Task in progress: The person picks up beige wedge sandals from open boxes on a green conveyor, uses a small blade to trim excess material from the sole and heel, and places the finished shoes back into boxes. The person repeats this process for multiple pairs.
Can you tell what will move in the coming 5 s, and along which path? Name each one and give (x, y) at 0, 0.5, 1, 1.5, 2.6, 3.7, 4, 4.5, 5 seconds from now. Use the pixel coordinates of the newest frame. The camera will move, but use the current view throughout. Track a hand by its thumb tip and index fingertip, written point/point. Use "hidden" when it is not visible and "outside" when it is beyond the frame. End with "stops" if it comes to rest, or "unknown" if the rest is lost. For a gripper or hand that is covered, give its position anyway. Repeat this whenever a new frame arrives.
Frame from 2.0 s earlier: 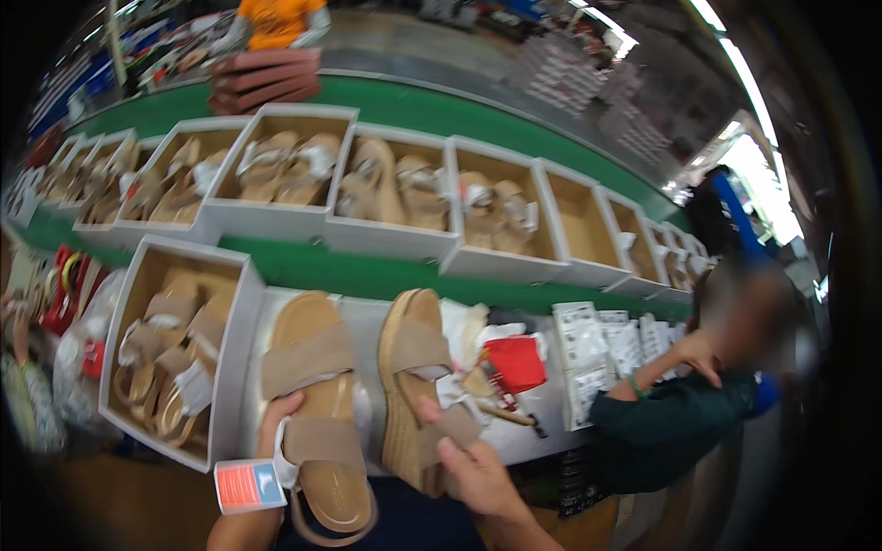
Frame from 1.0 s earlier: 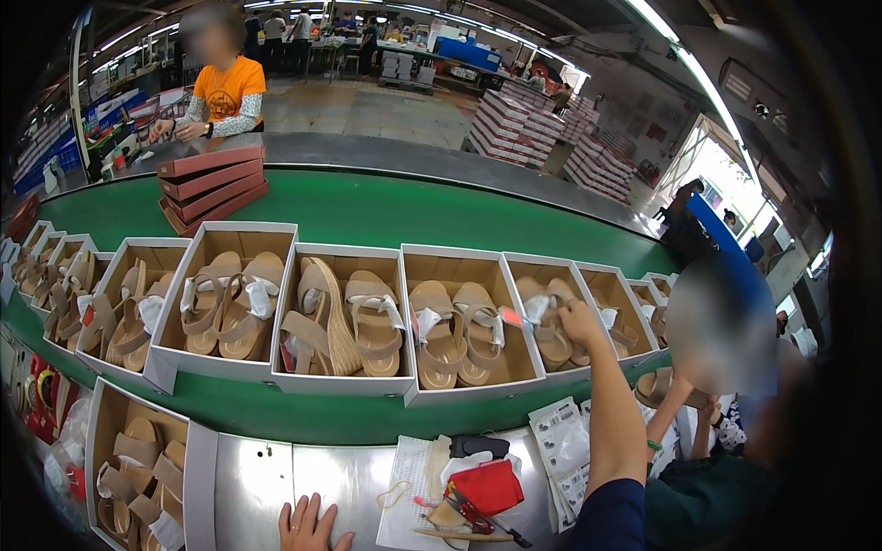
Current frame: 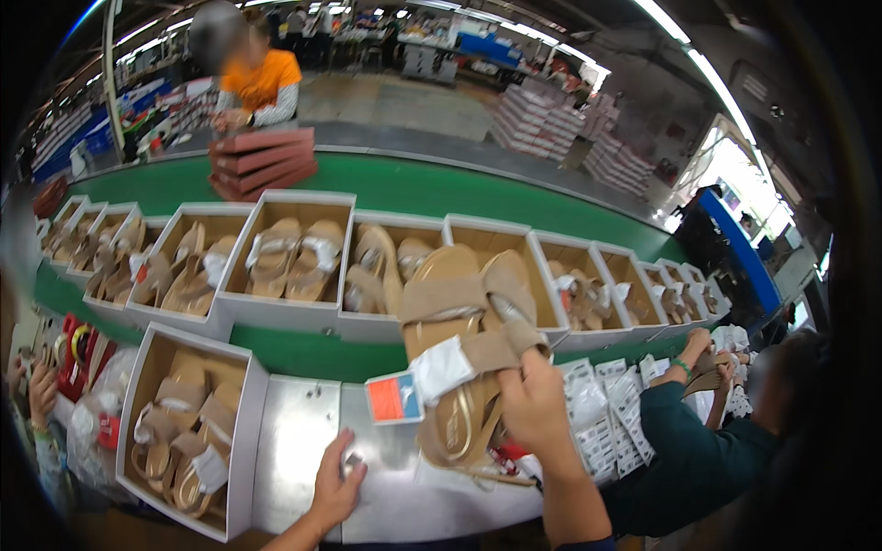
beige wedge sandal with hang tag: (448, 351) (331, 472) (332, 460) (327, 457) (330, 460) (325, 470) (325, 470) (321, 455) (324, 469)
beige wedge sandal: (513, 314) (377, 449) (383, 445) (382, 442) (387, 446) (381, 460) (392, 456) (387, 470) (376, 462)
left hand: (366, 468)/(349, 434) (296, 507)/(241, 473) (349, 499)/(355, 487) (352, 506)/(350, 498) (360, 497)/(360, 486) outside (313, 539)/(294, 517) (358, 498)/(324, 437) (286, 497)/(263, 459)
right hand: (503, 361)/(508, 369) (370, 494)/(385, 479) (377, 496)/(382, 479) (373, 493)/(379, 477) (379, 496)/(385, 481) (416, 486)/(425, 465) (412, 481)/(423, 449) (414, 504)/(424, 472) (362, 496)/(374, 445)

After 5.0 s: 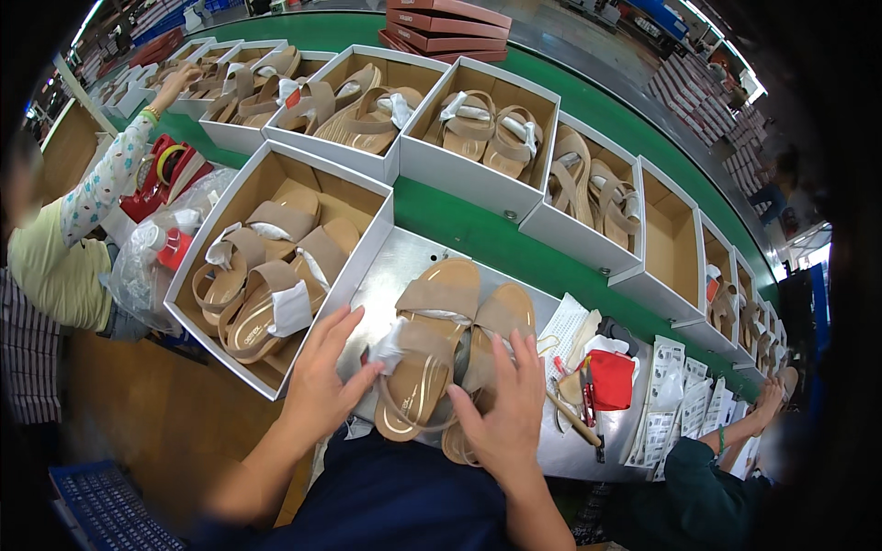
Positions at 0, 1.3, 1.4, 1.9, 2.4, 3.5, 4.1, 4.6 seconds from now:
beige wedge sandal with hang tag: (427, 347) (471, 369) (474, 370) (472, 348) (490, 320) (473, 356) (457, 282) (500, 312)
beige wedge sandal: (493, 358) (565, 395) (563, 396) (565, 386) (638, 380) (572, 386) (642, 385) (558, 348)
left hand: (371, 369)/(362, 317) (438, 377)/(471, 376) (440, 382)/(472, 381) (431, 398)/(457, 381) (401, 407)/(443, 350) (454, 378)/(454, 317) (480, 334)/(411, 263) (443, 337)/(480, 325)
right hand: (461, 392)/(504, 337) (566, 428)/(539, 394) (565, 432)/(539, 398) (552, 426)/(537, 395) (586, 466)/(589, 404) (574, 415)/(604, 369) (621, 407)/(638, 390) (560, 394)/(539, 360)

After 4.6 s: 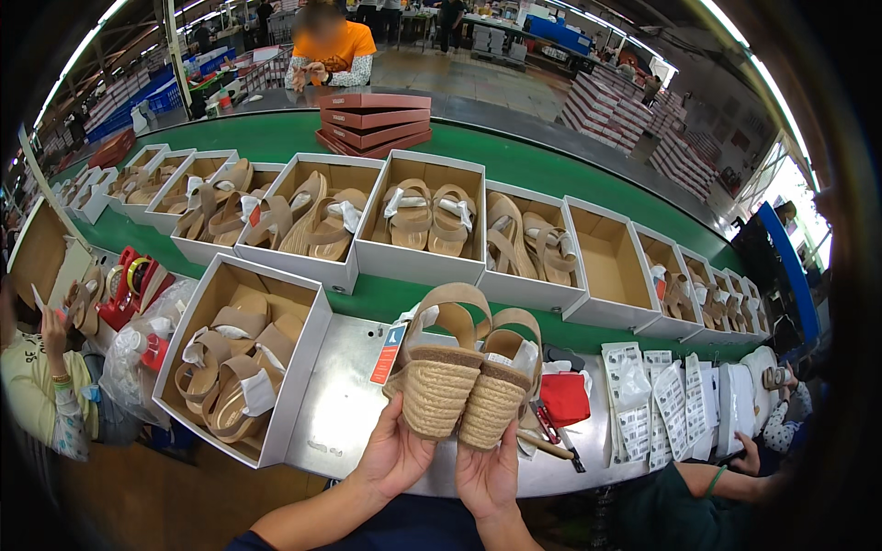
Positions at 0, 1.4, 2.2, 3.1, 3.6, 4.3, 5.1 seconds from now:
beige wedge sandal with hang tag: (438, 365) (402, 393) (359, 428) (347, 392) (352, 411) (328, 377) (345, 383)
beige wedge sandal: (499, 383) (485, 413) (426, 421) stops
small metal nippers: hidden hidden hidden hidden hidden (537, 439) (544, 395)
left hand: (392, 394)/(422, 379) (376, 436)/(359, 382) (346, 415)/(405, 447) (355, 425)/(310, 360) (350, 449)/(317, 388) (304, 404)/(281, 356) (357, 426)/(291, 379)
right hand: (518, 423)/(490, 399) (498, 424)/(505, 396) (428, 430)/(445, 365) (465, 400)/(468, 365) (384, 462)/(393, 428) (505, 452)/(517, 449) (553, 404)/(546, 409)

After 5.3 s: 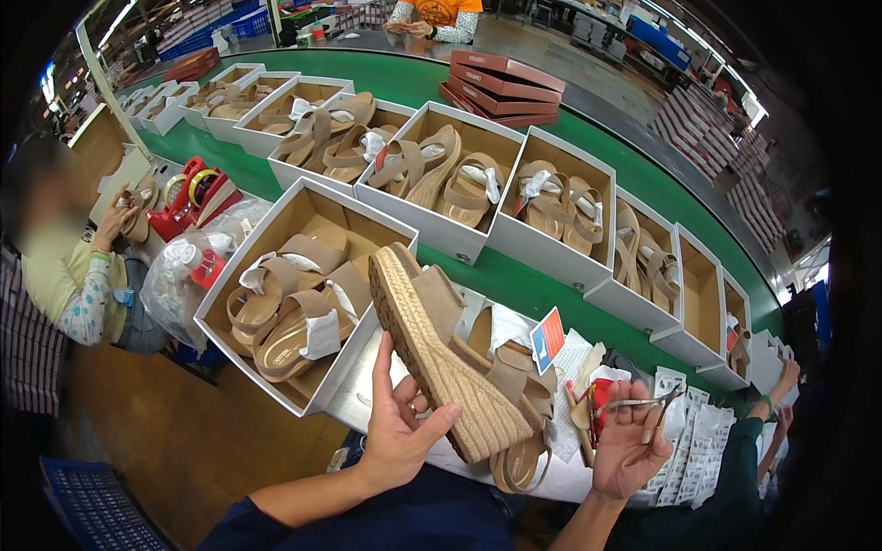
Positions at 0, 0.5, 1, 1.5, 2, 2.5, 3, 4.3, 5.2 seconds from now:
beige wedge sandal with hang tag: (448, 358) (433, 358) (433, 357) (440, 349) (438, 355) (422, 374) (421, 387) (441, 454) (437, 454)
small metal nippers: (648, 402) (504, 411) (495, 404) (515, 401) (562, 366) (564, 398) hidden hidden hidden
red-handled thread snips: (593, 410) (593, 410) (593, 410) (593, 410) (593, 410) (593, 410) (589, 406) (478, 479) (467, 475)
left hand: (453, 409)/(384, 337) (451, 425)/(375, 346) (451, 426)/(376, 345) (452, 421)/(383, 332) (435, 411)/(378, 328) (394, 395)/(368, 323) (385, 400)/(383, 336) (423, 468)/(442, 399) (420, 466)/(441, 399)
right hand: (663, 422)/(645, 424) (498, 425)/(538, 436) (490, 420)/(528, 429) (504, 413)/(540, 427) (561, 381)/(572, 398) (561, 419)/(563, 433) (581, 424)/(588, 420) (494, 491)/(523, 479) (480, 491)/(512, 480)

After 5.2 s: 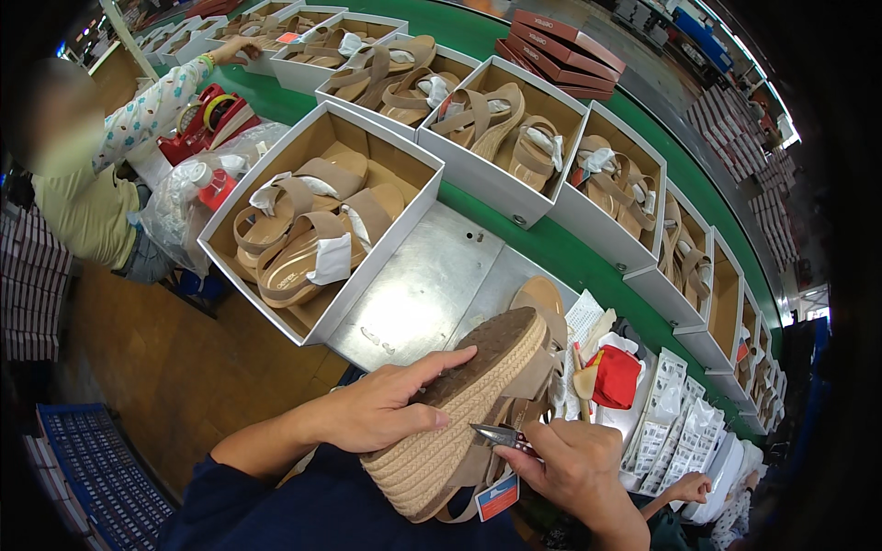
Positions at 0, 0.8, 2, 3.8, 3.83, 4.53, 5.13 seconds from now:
beige wedge sandal with hang tag: (462, 410) (460, 406) (436, 403) (408, 255) (411, 256) (425, 268) (412, 289)
red-handled thread snips: (509, 438) (508, 435) (490, 395) (444, 337) (442, 339) (511, 320) (447, 339)
left hand: (444, 422)/(470, 350) (443, 419)/(467, 345) (426, 415)/(445, 341) (406, 368)/(380, 280) (407, 370)/(382, 284) (408, 369)/(398, 296) (387, 360)/(377, 286)
right hand: (499, 454)/(533, 446) (500, 451)/(535, 442) (464, 400)/(464, 357) (408, 350)/(428, 334) (406, 349)/(425, 334) (466, 313)/(489, 303) (416, 335)/(432, 324)

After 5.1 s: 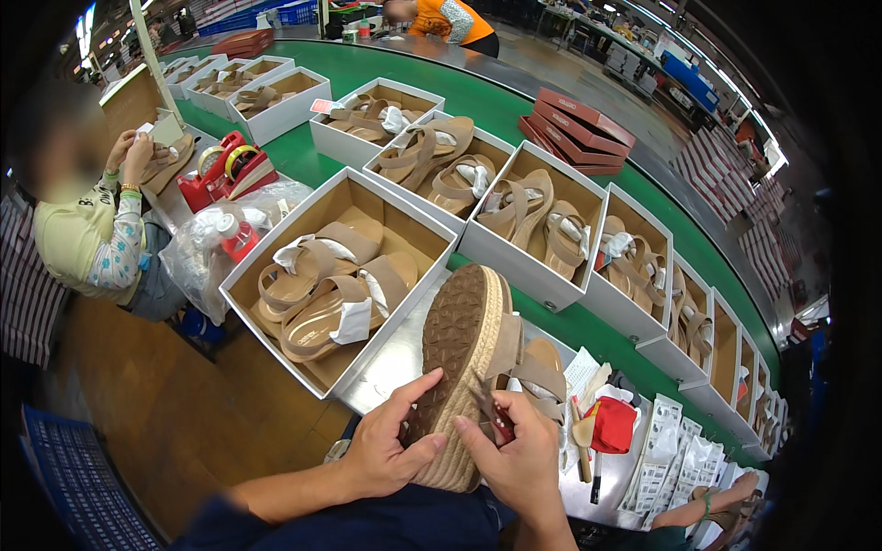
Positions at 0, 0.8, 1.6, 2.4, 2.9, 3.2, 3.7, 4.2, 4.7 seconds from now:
beige wedge sandal with hang tag: (464, 375) (469, 379) (455, 350) (458, 346) (453, 370) (452, 371) (455, 366) (454, 376) (449, 378)
red-handled thread snips: (502, 420) (608, 408) (492, 421) (482, 416) (511, 414) (529, 402) (583, 390) (578, 410) (579, 415)
left hand: (442, 438)/(432, 372) (439, 420)/(437, 358) (435, 425)/(415, 358) (429, 424)/(424, 359) (422, 409)/(426, 350) (423, 415)/(426, 355) (420, 411)/(424, 351) (418, 407)/(426, 352) (412, 403)/(423, 351)
right hand: (470, 416)/(484, 406) (601, 417)/(597, 419) (482, 427)/(506, 421) (478, 431)/(499, 425) (495, 430)/(524, 419) (486, 419)/(524, 405) (566, 393)/(579, 394) (568, 412)/(577, 416) (573, 415)/(576, 422)

